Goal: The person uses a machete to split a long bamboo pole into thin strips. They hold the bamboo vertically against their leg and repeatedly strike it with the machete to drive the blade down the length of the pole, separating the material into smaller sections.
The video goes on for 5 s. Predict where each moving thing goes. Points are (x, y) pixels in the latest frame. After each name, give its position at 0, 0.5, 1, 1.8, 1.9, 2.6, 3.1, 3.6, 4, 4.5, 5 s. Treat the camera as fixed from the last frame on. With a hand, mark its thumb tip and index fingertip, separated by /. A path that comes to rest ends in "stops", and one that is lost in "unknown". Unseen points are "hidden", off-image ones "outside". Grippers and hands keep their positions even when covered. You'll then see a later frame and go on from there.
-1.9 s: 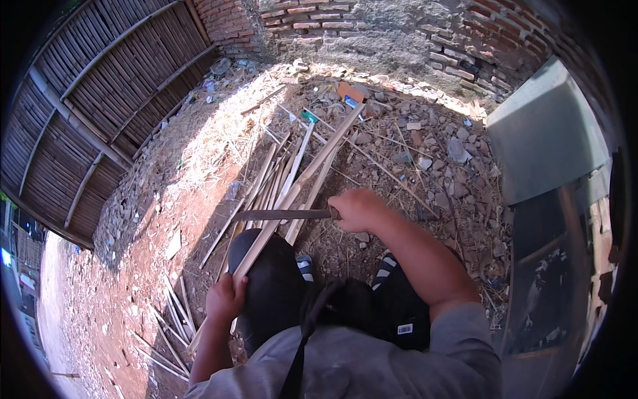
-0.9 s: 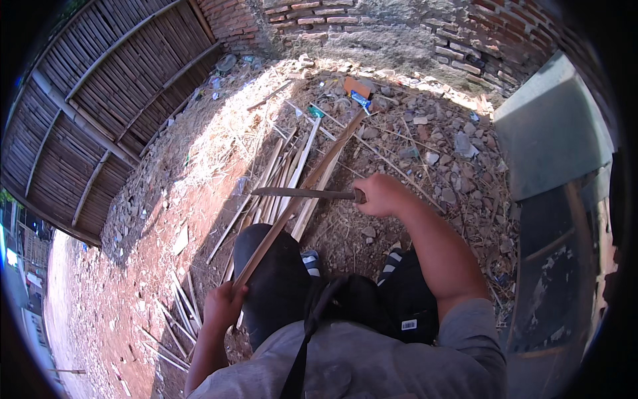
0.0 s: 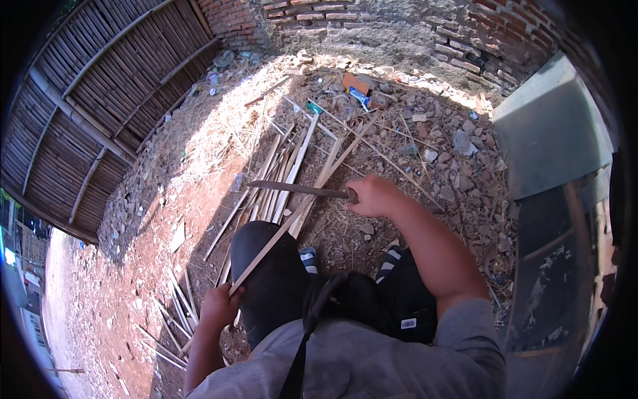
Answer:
machete: (303, 190) (286, 221) (290, 217) (307, 191) (293, 219) (348, 145) (350, 150) (328, 153) (301, 206) (329, 160) (325, 164)
long bamboo strip: (297, 212) (293, 214) (297, 214) (307, 226) (306, 226) (301, 215) stops
left hand: (241, 290)/(231, 297) (241, 288)/(233, 295) (241, 289)/(233, 295) (233, 306)/(231, 318) (232, 303)/(232, 319) stops
right hand: (348, 209)/(354, 196) (334, 223)/(341, 206) (336, 222)/(346, 209) (353, 215)/(359, 201) (347, 225)/(350, 206) (376, 180)/(384, 172) (374, 184)/(379, 169) (364, 186)/(373, 176) (355, 211)/(360, 200) (371, 192)/(377, 182) (362, 197)/(367, 183)

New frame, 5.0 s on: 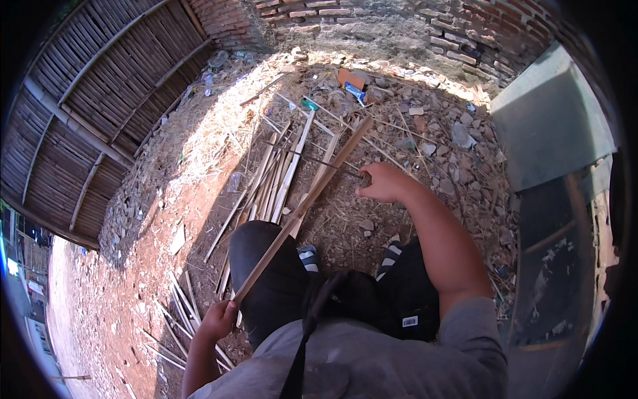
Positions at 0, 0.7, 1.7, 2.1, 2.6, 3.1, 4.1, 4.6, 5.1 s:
machete: (319, 162) (289, 212) (337, 147) (292, 198) (301, 178) (325, 147) (297, 190) (319, 149) (312, 161)
right hand: (358, 193)/(362, 178) (344, 217)/(344, 203) (364, 180)/(370, 163) (345, 206)/(348, 195) (349, 199)/(350, 182) (367, 179)/(370, 163) (350, 203)/(351, 192) (363, 177)/(370, 170) (358, 188)/(362, 180)

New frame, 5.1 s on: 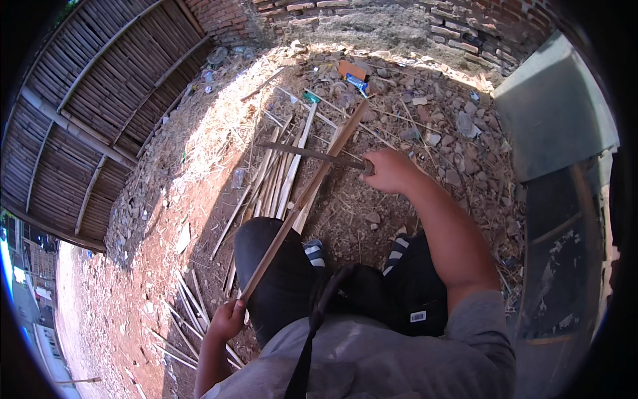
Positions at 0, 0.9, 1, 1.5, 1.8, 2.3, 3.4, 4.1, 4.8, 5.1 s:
machete: (316, 155) (287, 209) (292, 196) (290, 195) (301, 174) (291, 201) (325, 146) (312, 162) (321, 143) (286, 217)
right hand: (364, 180)/(368, 172) (346, 206)/(346, 197) (350, 198)/(351, 189) (348, 200)/(349, 192) (355, 189)/(358, 179) (349, 203)/(349, 193) (366, 176)/(371, 164) (363, 183)/(365, 174) (362, 178)/(366, 167) (345, 210)/(345, 200)

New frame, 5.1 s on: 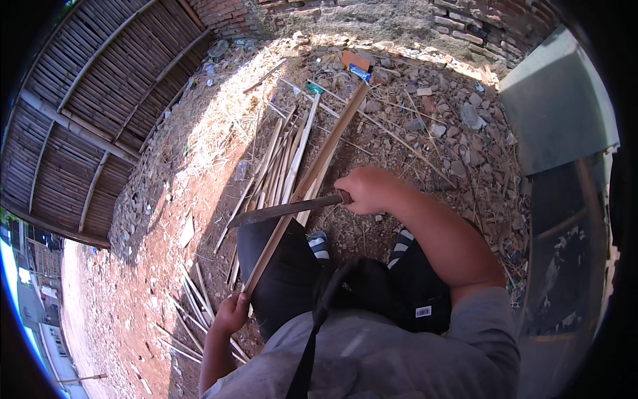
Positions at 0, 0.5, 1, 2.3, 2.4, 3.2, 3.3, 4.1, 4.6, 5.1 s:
machete: (290, 208) (312, 155) (336, 120) (317, 137) (334, 112) (317, 140) (294, 181) (294, 204) (290, 179) (323, 127)
long bamboo strip: (296, 197) (297, 194) (301, 195) (297, 192) (299, 194) (296, 193) (297, 191) (289, 188) (287, 184) (292, 187)
right hand: (350, 202)/(351, 191) (364, 178)/(368, 168) (373, 159)/(379, 151) (370, 162)/(375, 151) (373, 157)/(379, 146) (364, 170)/(367, 159) (354, 189)/(355, 178) (353, 193)/(352, 183) (349, 190)/(349, 179) (366, 161)/(369, 151)

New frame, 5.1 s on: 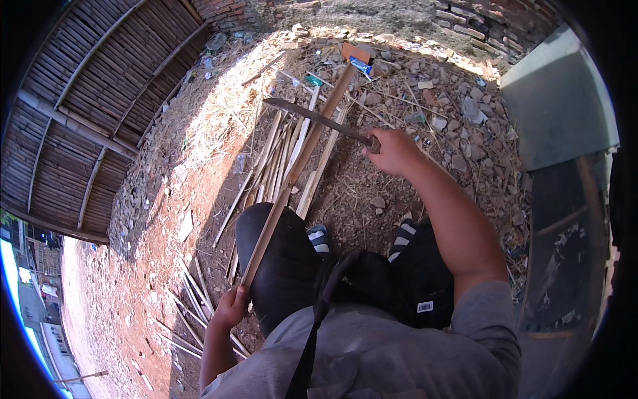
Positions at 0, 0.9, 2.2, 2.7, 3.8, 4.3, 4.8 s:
machete: (322, 120) (294, 157) (299, 151) (299, 180) (295, 178) (308, 149) (305, 174)
right hand: (366, 154)/(369, 143) (352, 174)/(352, 163) (355, 171)/(357, 161) (359, 178)/(361, 169) (353, 182)/(355, 174) (365, 168)/(365, 161) (363, 175)/(364, 167)

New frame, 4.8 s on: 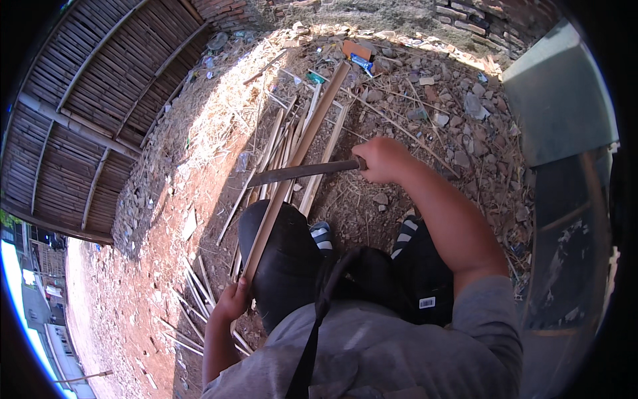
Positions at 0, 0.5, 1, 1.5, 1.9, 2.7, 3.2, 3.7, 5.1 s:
machete: (306, 171) (298, 159) (289, 213) (294, 165) (308, 144) (307, 147) (294, 176) (294, 176) (289, 189)
right hand: (364, 171)/(365, 163) (357, 165)/(358, 156) (346, 190)/(345, 182) (355, 174)/(355, 165) (364, 159)/(368, 150) (364, 165)/(366, 158) (353, 175)/(355, 169) (354, 179)/(356, 169) (350, 179)/(350, 172)

